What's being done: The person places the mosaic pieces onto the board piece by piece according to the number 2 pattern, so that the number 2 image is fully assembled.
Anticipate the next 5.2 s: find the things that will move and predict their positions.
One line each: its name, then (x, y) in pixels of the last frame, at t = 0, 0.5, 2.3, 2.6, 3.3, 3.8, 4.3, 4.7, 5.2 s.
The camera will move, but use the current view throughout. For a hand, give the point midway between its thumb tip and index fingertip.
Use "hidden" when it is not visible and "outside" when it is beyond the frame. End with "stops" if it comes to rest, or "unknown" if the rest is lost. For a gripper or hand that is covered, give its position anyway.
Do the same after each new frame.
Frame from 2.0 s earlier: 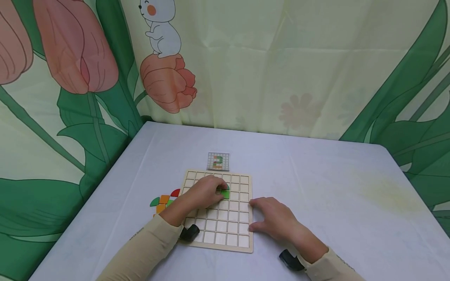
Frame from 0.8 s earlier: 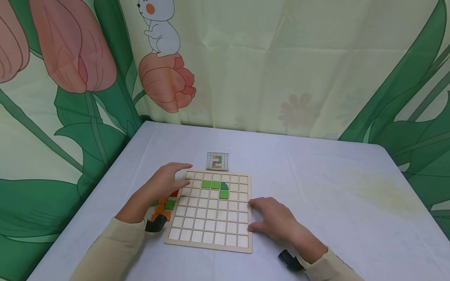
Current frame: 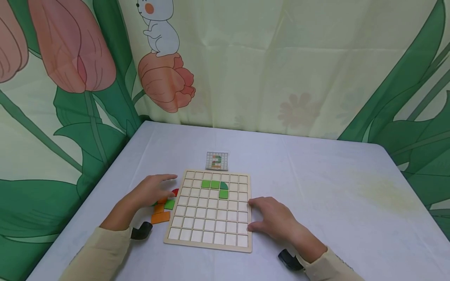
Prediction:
red quarter-circle tile: (175, 192) (174, 191) (172, 187) (171, 187) (172, 187) (173, 186) (187, 187) (202, 192) (214, 200)
left hand: (178, 187) (177, 188) (179, 190) (178, 189) (175, 188) (175, 188) (190, 188) (204, 193) (216, 201)

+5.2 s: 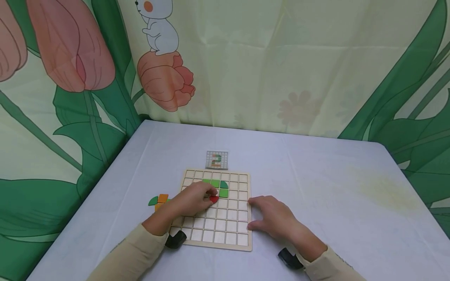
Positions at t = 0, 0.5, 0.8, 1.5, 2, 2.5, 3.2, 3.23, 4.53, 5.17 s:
red quarter-circle tile: (214, 199) (219, 201) (220, 202) stops
left hand: (217, 200) (222, 204) (223, 204) (226, 204) (226, 204) (226, 205) (216, 195) (215, 194) (179, 191) (173, 198)

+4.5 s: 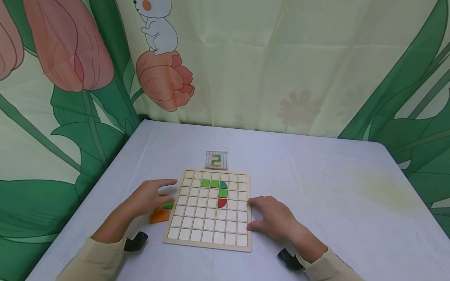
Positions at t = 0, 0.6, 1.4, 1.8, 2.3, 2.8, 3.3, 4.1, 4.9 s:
light green square tile: (169, 205) (169, 205) (170, 200) (171, 197) (171, 195) (172, 194) (176, 193) (191, 198) (208, 200)
left hand: (178, 192) (172, 198) (172, 200) (173, 197) (173, 197) (173, 194) (178, 193) (193, 197) (210, 199)

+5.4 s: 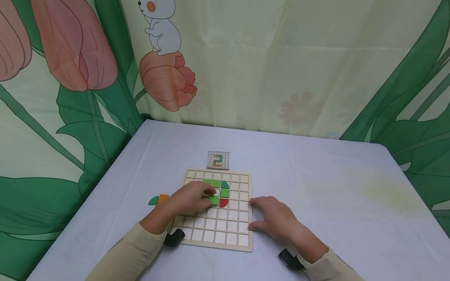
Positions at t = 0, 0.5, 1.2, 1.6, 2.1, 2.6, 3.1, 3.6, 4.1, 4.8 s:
left hand: (216, 201) (216, 201) (217, 202) (217, 202) (216, 202) (207, 197) (191, 194) (179, 195) (170, 192) (159, 198)

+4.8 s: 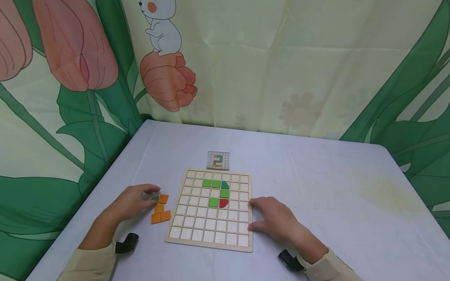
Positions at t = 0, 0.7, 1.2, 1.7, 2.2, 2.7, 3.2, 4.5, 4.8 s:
dark green quarter-circle tile: (155, 198) (154, 197) (156, 192) (171, 192) (191, 197) (197, 200) (202, 200) stops
left hand: (159, 198) (157, 198) (160, 194) (175, 193) (197, 197) (203, 200) (206, 200) stops

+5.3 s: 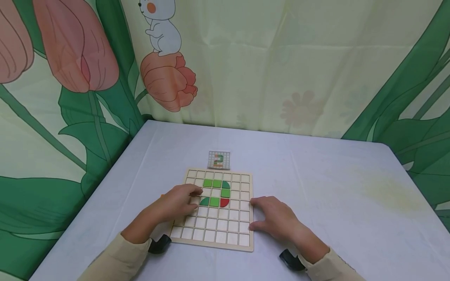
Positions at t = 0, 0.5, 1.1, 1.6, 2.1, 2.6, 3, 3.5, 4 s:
orange square tile: (164, 199) (164, 199) (164, 199) (164, 199) (164, 199) (165, 197) (166, 197) (170, 194) (178, 198)
left hand: (201, 200) (186, 199) (168, 200) (163, 199) (165, 199) (165, 198) (166, 198) (171, 196) (178, 199)

